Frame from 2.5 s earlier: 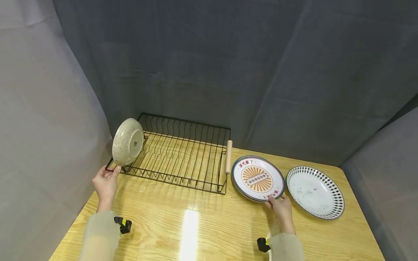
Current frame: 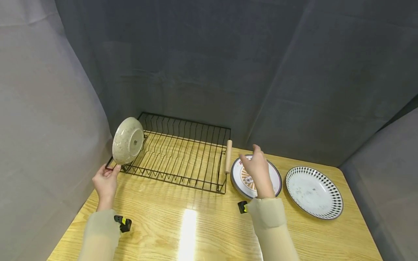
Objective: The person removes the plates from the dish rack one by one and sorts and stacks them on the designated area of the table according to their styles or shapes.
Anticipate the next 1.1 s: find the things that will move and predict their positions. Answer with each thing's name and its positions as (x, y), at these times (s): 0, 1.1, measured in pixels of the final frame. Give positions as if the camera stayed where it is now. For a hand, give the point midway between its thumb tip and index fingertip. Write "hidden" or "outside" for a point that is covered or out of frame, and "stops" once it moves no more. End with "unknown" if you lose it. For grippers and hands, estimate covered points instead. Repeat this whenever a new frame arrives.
right hand: (252, 149) (151, 135)

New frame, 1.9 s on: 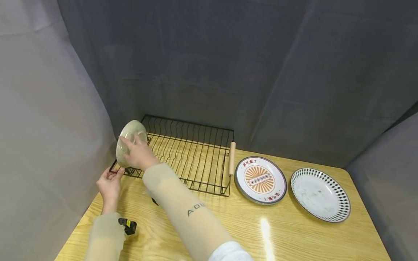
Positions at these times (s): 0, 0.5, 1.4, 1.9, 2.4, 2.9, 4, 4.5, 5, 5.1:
beige dish with blue fish pattern: (131, 144) (132, 144) (143, 140) (148, 141) (144, 144) (141, 147) (144, 149) (143, 149) (143, 147) (145, 146)
right hand: (130, 145) (125, 150) (138, 139) (158, 135) unknown

